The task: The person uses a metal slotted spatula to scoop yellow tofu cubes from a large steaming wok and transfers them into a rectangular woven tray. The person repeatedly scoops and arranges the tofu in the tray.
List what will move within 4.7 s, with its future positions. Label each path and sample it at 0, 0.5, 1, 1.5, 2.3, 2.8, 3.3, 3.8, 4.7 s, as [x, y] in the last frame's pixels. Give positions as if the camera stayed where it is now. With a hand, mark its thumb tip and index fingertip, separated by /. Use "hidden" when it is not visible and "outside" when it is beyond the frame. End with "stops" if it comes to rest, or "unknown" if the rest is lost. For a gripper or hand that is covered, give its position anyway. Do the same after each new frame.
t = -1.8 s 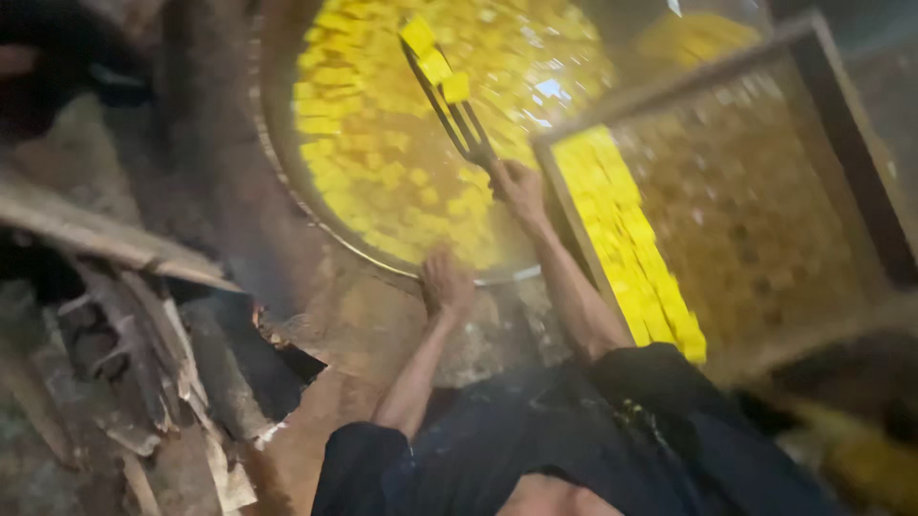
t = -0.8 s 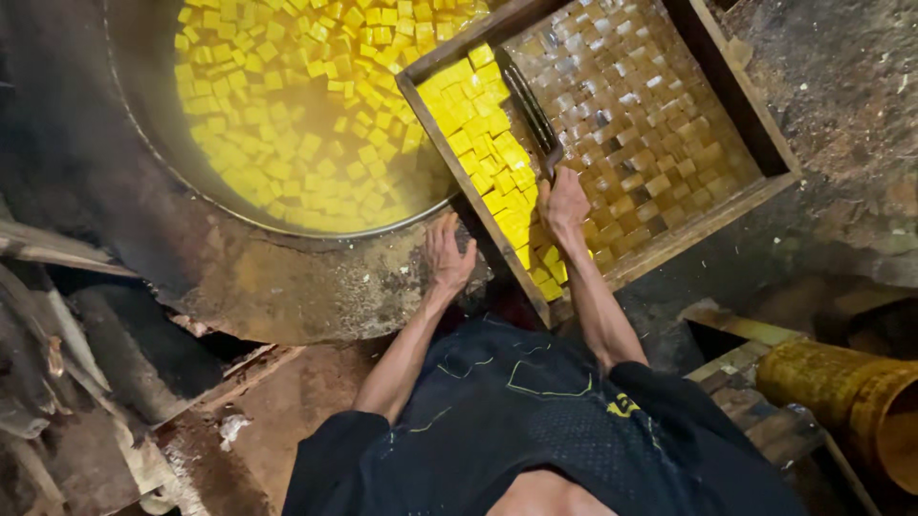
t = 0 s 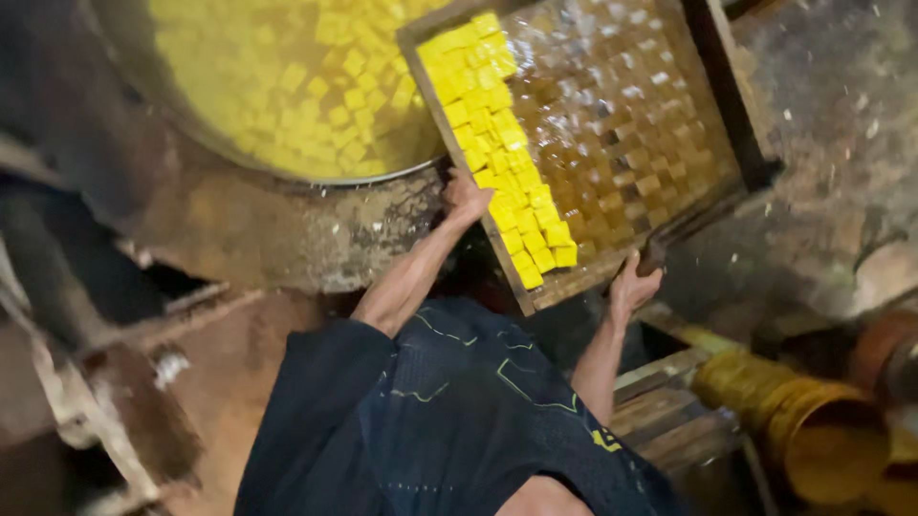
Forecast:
metal slotted spatula: [710, 212] [699, 209] [704, 205] [339, 98] [288, 37] [266, 12] [306, 66] [338, 66] [494, 114]
wood-framed woven tray: [588, 122] [587, 133] [588, 143] [586, 131] stops
scoop of yellow tofu cubes: [496, 46] [493, 84] [494, 88] [488, 85] [488, 85] [488, 85] [488, 85] [488, 85] hidden
scoop of yellow tofu cubes: hidden hidden hidden hidden hidden hidden [300, 53] [332, 53] [492, 93]
left hand: [497, 184]/[444, 158] [513, 228]/[461, 209] [479, 217]/[458, 212] [329, 161]/[305, 143] [343, 177]/[323, 166] [348, 181]/[330, 175] [342, 185]/[338, 175] [339, 183]/[332, 173] [393, 190]/[385, 175]
right hand: [639, 243]/[657, 249] [648, 261]/[672, 267] [655, 258]/[674, 273] [377, 138]/[394, 149] [288, 65]/[306, 75] [268, 28]/[290, 52] [331, 106]/[340, 129] [347, 100]/[357, 121] [530, 175]/[529, 186]

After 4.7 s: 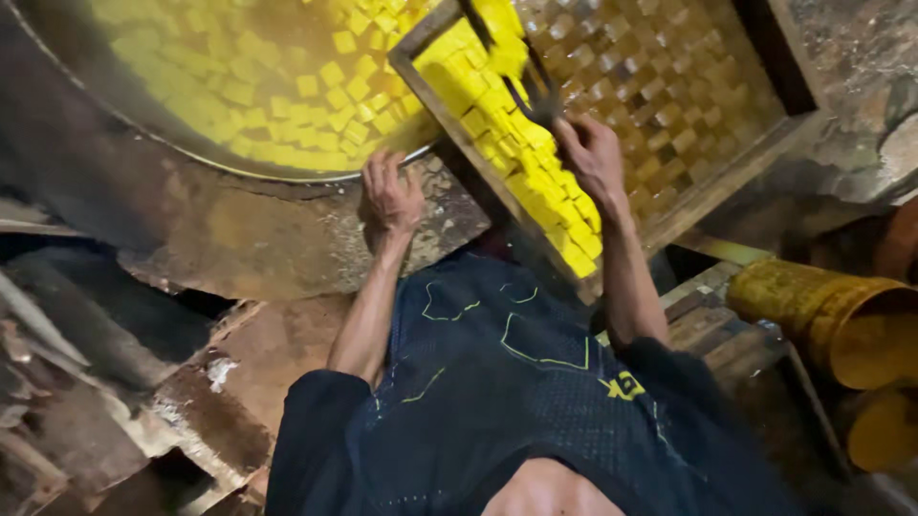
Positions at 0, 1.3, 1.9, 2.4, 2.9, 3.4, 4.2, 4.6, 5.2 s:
metal slotted spatula: [509, 60] [494, 58] [319, 58] [255, 31] [332, 62] outside [587, 138] [617, 157] [511, 68]
scoop of yellow tofu cubes: [502, 34] [537, 87] [537, 87] [537, 87] [537, 87] [537, 87] hidden hidden hidden
scoop of yellow tofu cubes: hidden hidden hidden [218, 7] [318, 48] outside [575, 107] [575, 154] hidden
left hand: [411, 165]/[400, 151] [368, 142]/[343, 121] [344, 150]/[307, 135] [356, 157]/[322, 142] [363, 164]/[331, 149] [352, 159]/[323, 143] [471, 171]/[452, 140] [531, 175]/[520, 147] [375, 143]/[349, 122]
right hand: [560, 123]/[558, 135] [534, 150]/[525, 153] [329, 75]/[355, 90] [289, 55]/[312, 77] [360, 95]/[375, 110] [285, 25]/[304, 49] [620, 207]/[621, 207] [639, 232]/[655, 235] [538, 176]/[537, 163]

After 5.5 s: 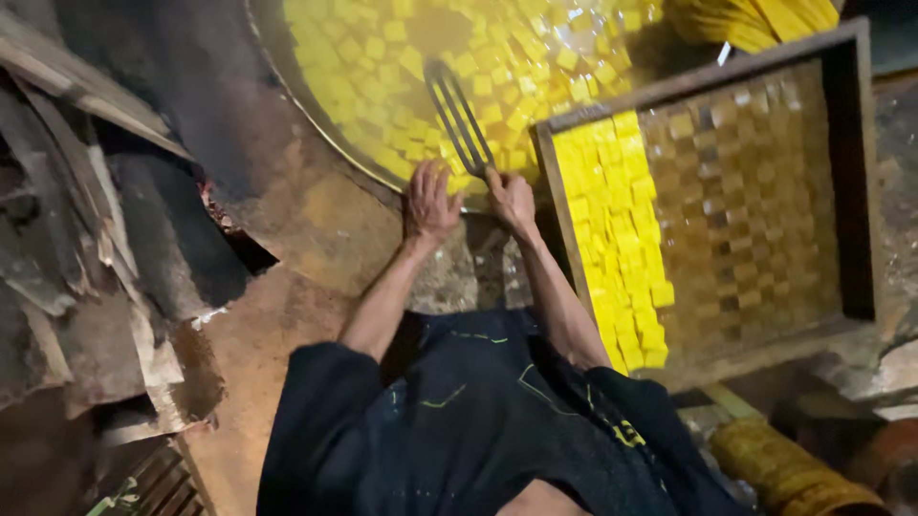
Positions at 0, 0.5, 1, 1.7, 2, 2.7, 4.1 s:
metal slotted spatula: [458, 118] [431, 83] [509, 92] [698, 368] [710, 359] [576, 162] [687, 309]
scoop of yellow tofu cubes: hidden [411, 63] [498, 55] [666, 327] hidden hidden hidden
left hand: [469, 188]/[450, 157] [471, 194]/[452, 165] [470, 193]/[455, 161] [634, 318]/[646, 290] [667, 350]/[687, 322] [473, 166]/[456, 143] [537, 221]/[538, 201]
right hand: [484, 165]/[490, 179] [441, 114]/[456, 132] [555, 188]/[550, 192] [693, 437]/[708, 447] [704, 430]/[719, 441] [586, 250]/[577, 256] [678, 397]/[674, 394]

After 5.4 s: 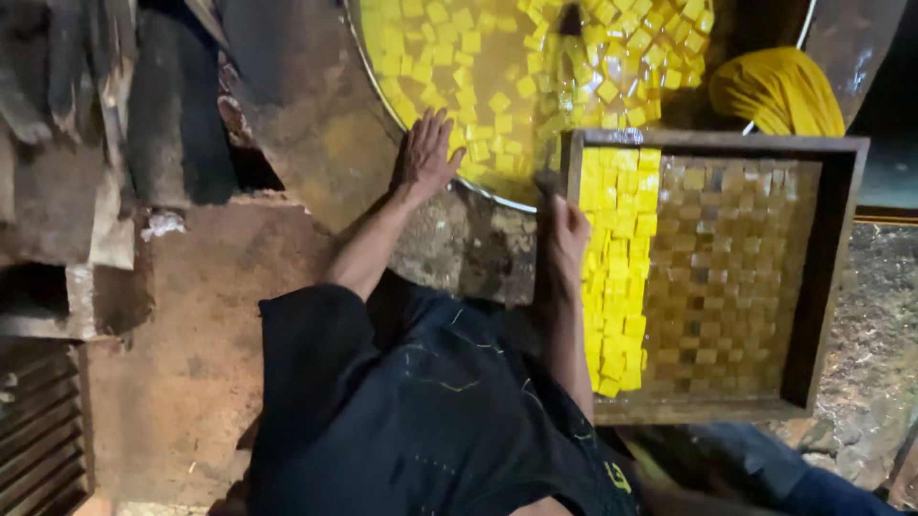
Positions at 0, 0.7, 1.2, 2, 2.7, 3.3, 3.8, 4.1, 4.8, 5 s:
metal slotted spatula: [559, 100] [492, 58] [502, 36] [496, 71] outside [683, 223] [697, 225] [675, 217] [505, 89] [490, 79]
scoop of yellow tofu cubes: hidden hidden hidden [495, 64] outside [696, 217] [681, 202] [662, 197] [670, 203] [670, 203]
left hand: [470, 143]/[455, 110] [474, 180]/[454, 151] [474, 176]/[455, 148] [471, 173]/[453, 141] [466, 156]/[448, 129] [599, 274]/[611, 239] [602, 267]/[606, 237] [583, 242]/[587, 214] [474, 165]/[455, 134] [472, 174]/[455, 144]
right hand: [557, 198]/[545, 214] [492, 92]/[489, 116] [499, 76]/[508, 98] [504, 118]/[501, 138] [524, 21]/[511, 41] [668, 292]/[661, 294] [662, 279]/[673, 283] [648, 283]/[661, 281] [508, 126]/[494, 134] [489, 94]/[480, 124]

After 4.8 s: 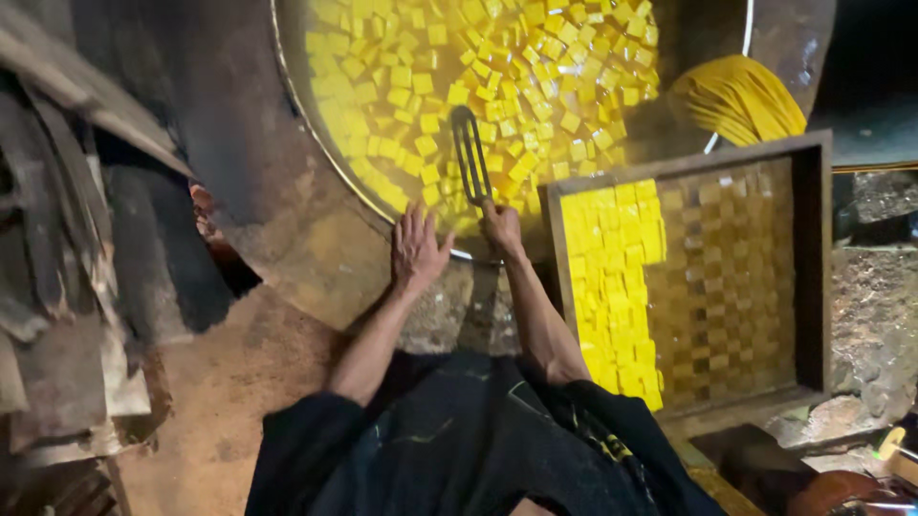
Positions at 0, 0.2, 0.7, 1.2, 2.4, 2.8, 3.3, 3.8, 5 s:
metal slotted spatula: [470, 155] [454, 145] [472, 122] [441, 62] [668, 319] [664, 316] [704, 305] [475, 160] [440, 47]
scoop of yellow tofu cubes: hidden hidden [466, 90] [435, 30] [681, 306] [656, 297] [656, 297] [656, 297] hidden
left hand: [456, 231]/[431, 204] [456, 238]/[433, 212] [460, 247]/[440, 223] [449, 246]/[440, 217] [597, 319]/[606, 294] [576, 316]/[580, 292] [513, 263]/[508, 240] [460, 232]/[436, 206] [460, 250]/[441, 224]
right hand: [481, 189]/[469, 198] [457, 160]/[454, 189] [471, 164]/[474, 176] [444, 94]/[442, 116] [666, 393]/[664, 390] [646, 387]/[661, 382] [664, 376]/[670, 370] [487, 198]/[483, 219] [452, 98]/[449, 111]

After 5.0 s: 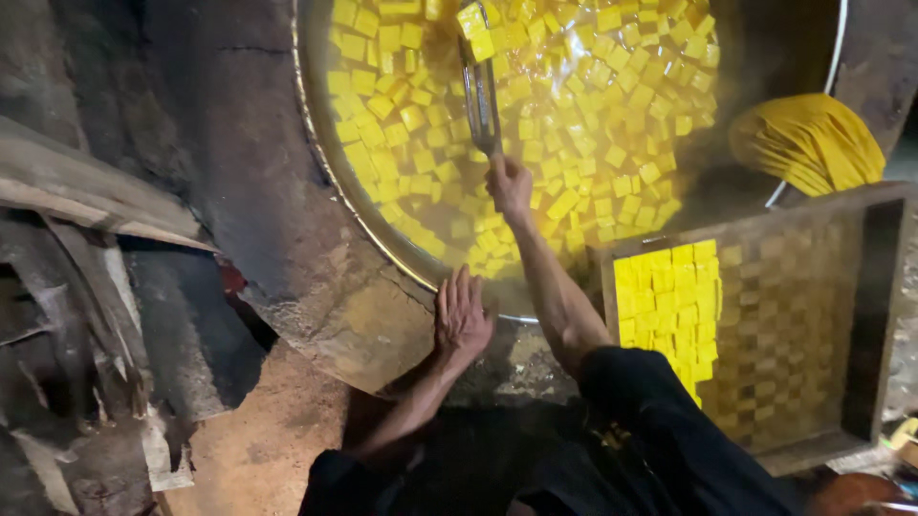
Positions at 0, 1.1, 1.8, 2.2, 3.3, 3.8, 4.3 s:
metal slotted spatula: [479, 86] [517, 152] [489, 120] [615, 176] [747, 455] [710, 463] [583, 234]
scoop of yellow tofu cubes: [476, 32] [515, 131] [485, 97] [623, 137] [700, 415] [698, 422] [723, 444]
left hand: [497, 302]/[476, 273] [496, 305]/[479, 280] [492, 300]/[478, 279] [496, 303]/[479, 278] [663, 402]/[679, 386] [664, 391]/[694, 381] [481, 280]/[465, 255]
right hand: [492, 144]/[486, 153] [526, 218]/[524, 218] [494, 178]/[488, 185] [623, 267]/[603, 269] outside outside [591, 311]/[574, 321]

